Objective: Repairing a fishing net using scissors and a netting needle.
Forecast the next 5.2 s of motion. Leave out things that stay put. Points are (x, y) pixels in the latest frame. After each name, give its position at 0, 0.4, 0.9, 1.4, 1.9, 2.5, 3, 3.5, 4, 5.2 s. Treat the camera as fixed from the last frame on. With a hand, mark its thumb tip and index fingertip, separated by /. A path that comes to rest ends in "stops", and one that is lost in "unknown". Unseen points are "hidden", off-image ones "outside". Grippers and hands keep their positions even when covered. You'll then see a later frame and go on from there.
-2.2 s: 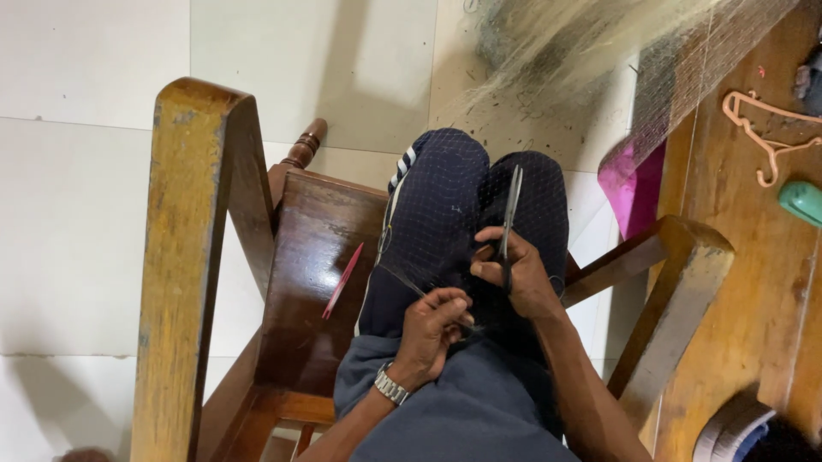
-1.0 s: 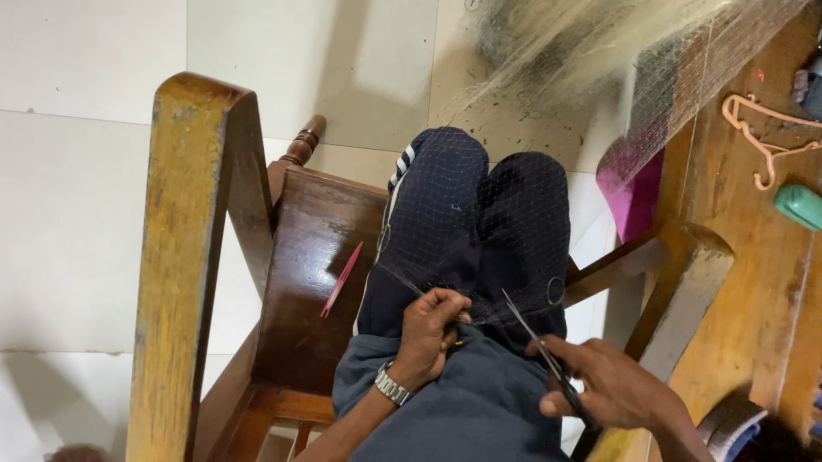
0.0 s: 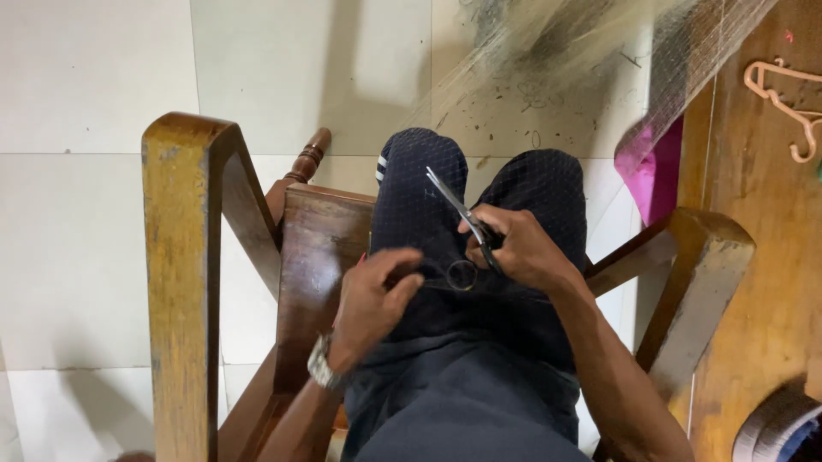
black-handled scissors: (467, 218) (468, 206) (537, 302) (474, 308) (470, 300) (471, 293) (496, 317) (462, 296) (454, 288) (461, 287)
fine mesh fishing net: (488, 195) (493, 187) (504, 207) (500, 208) (500, 208) (497, 206) (489, 209) stops
left hand: (423, 276)/(420, 255) (465, 247)/(467, 243) (463, 235)/(462, 243) (455, 233)/(453, 244) (451, 233)/(455, 245) (452, 227)/(453, 235) (455, 224)/(452, 233) (458, 225)/(456, 236) (461, 233)/(454, 249) (467, 242)/(461, 249)
right hand: (467, 258)/(461, 233) (462, 239)/(465, 219) (538, 333)/(497, 322) (498, 325)/(441, 336) (484, 313)/(438, 327) (479, 315)/(443, 319) (511, 342)/(465, 346) (485, 311)/(432, 326) (472, 298)/(422, 315) (449, 324)/(475, 298)

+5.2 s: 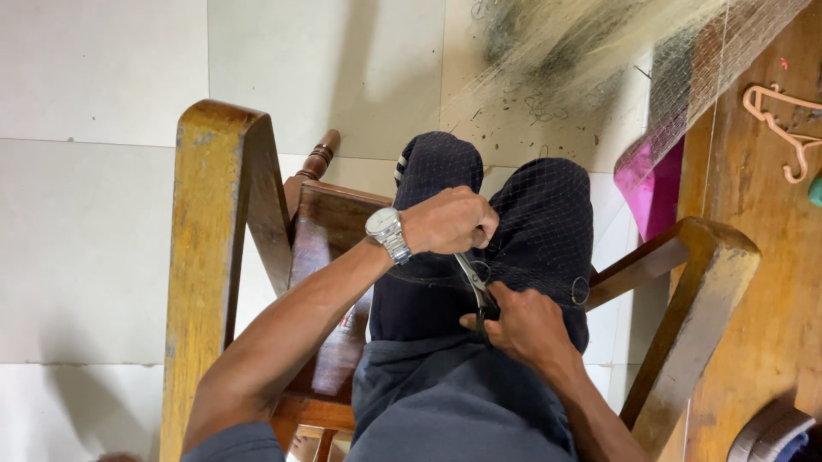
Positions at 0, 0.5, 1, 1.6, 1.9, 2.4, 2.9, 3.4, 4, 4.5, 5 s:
black-handled scissors: (478, 286) (460, 337) (340, 283) (323, 250) (323, 279) stops
pink netting needle: (364, 300) (364, 300) (364, 300) (371, 274) (373, 266) (380, 263) (400, 280) (606, 263) (715, 330) (719, 275) (707, 283)
fine mesh fishing net: (511, 212) (535, 212) (535, 212) (534, 203) (541, 201) (551, 198) (560, 197) (547, 200) (558, 203) (550, 207) (550, 207)
left hand: (488, 241)/(482, 248) (375, 233)/(382, 234) (373, 273)/(392, 284) (336, 259)/(309, 236) (373, 284)/(364, 284) (364, 289)/(349, 266) (362, 297)/(362, 291) (511, 279)/(514, 276) (560, 297)/(559, 305) (442, 270)/(449, 239) (366, 214)/(377, 229)
right hand: (466, 322)/(491, 298) (455, 380)/(467, 334) (372, 341)/(369, 304) (590, 282)/(603, 248) (602, 286)/(605, 265) (578, 280)/(578, 259) (566, 298)/(561, 274) (574, 302)/(564, 272) (656, 361)/(618, 350) (657, 310)/(649, 280) (633, 306)/(624, 292)

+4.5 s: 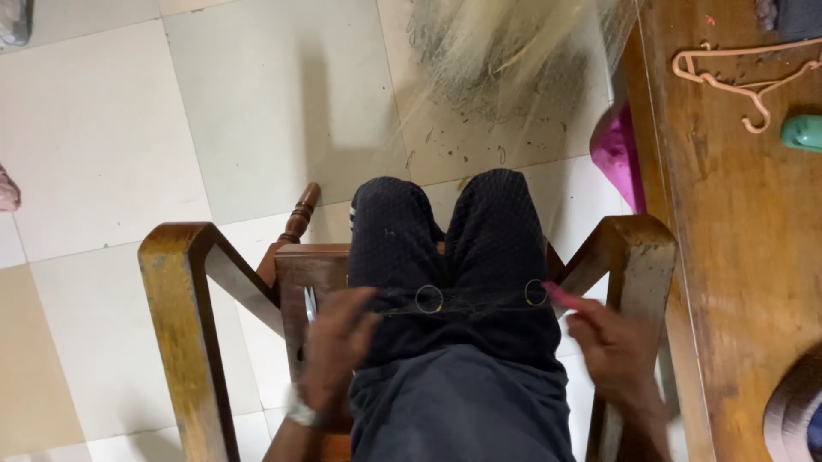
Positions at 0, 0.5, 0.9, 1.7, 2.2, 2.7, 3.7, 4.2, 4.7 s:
pink netting needle: (565, 299) (563, 307) (521, 295) (528, 341) (483, 345) (481, 328) (479, 341) (476, 357) (436, 358)
fine mesh fishing net: (470, 234) (470, 234) (470, 234) (462, 236) (452, 249) (458, 242) (442, 271) (449, 262) (443, 261)
left hand: (374, 318)/(373, 290) (285, 292)/(299, 301) (289, 269)/(264, 209) (455, 271)/(446, 254) (462, 282)/(447, 276) (467, 269)/(450, 257) (470, 341)/(450, 331) (476, 330)/(459, 315) (476, 333)/(464, 314)
right hand: (571, 319)/(556, 293) (550, 319)/(542, 306) (528, 308)/(523, 291) (536, 329)/(527, 319) (519, 333)/(513, 315) (519, 309)/(509, 288) (519, 318)/(511, 305) (530, 333)/(512, 320) (481, 314)/(471, 311)

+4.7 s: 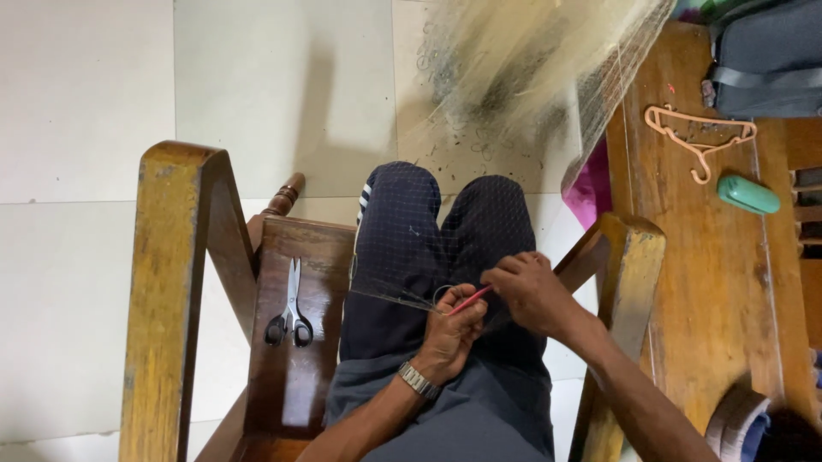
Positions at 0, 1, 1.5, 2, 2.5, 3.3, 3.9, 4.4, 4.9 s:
pink netting needle: (477, 296) (420, 383) (418, 384) (537, 330) (528, 294) (518, 257) (465, 300) (447, 348) (440, 362)
left hand: (485, 308)/(472, 291) (484, 305)/(479, 302) (477, 307)/(469, 298) (453, 258)/(456, 256) (467, 250)/(445, 245) (476, 282)/(458, 269) (479, 297)/(471, 284) (480, 301)/(473, 288) (483, 304)/(479, 298)
right hand: (496, 286)/(484, 283) (428, 385)/(412, 374) (437, 379)/(417, 368) (540, 327)/(529, 330) (538, 303)/(532, 295) (520, 258)/(505, 255) (464, 306)/(458, 292) (445, 361)/(435, 362) (440, 370)/(427, 370)

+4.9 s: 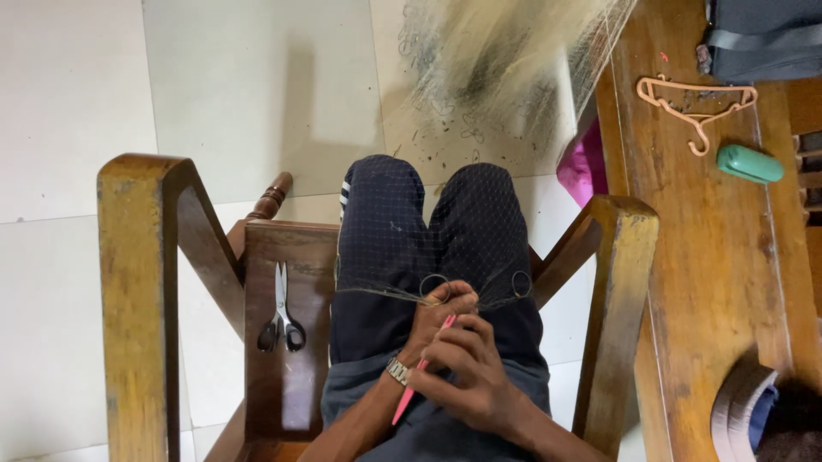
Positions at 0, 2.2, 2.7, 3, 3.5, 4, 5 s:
pink netting needle: (423, 367) (475, 282) (464, 350) (498, 367) (418, 263) (474, 249) (489, 300)
right hand: (422, 376)/(409, 376) (494, 267)/(476, 269) (476, 351)/(460, 340) (481, 350)/(474, 338) (443, 271)/(428, 247) (498, 259)/(476, 243) (510, 303)/(503, 298)

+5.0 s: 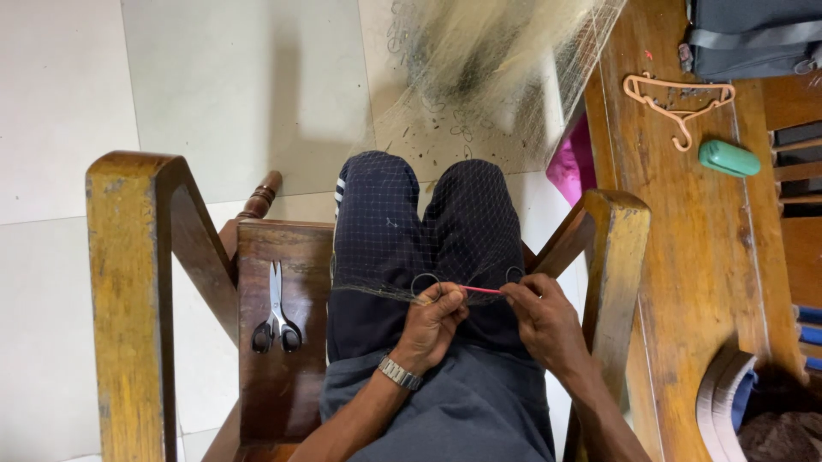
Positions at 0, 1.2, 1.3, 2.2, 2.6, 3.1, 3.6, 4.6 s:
pink netting needle: (488, 291) (482, 292) (472, 287) (471, 283) (485, 290) (436, 269) (423, 233) (512, 242)
right hand: (510, 294)/(502, 289) (499, 299)/(491, 292) (491, 295)/(483, 287) (496, 283)/(498, 260) (515, 290)/(519, 269) (444, 273)/(444, 262) (421, 242)/(419, 237) (502, 256)/(485, 257)

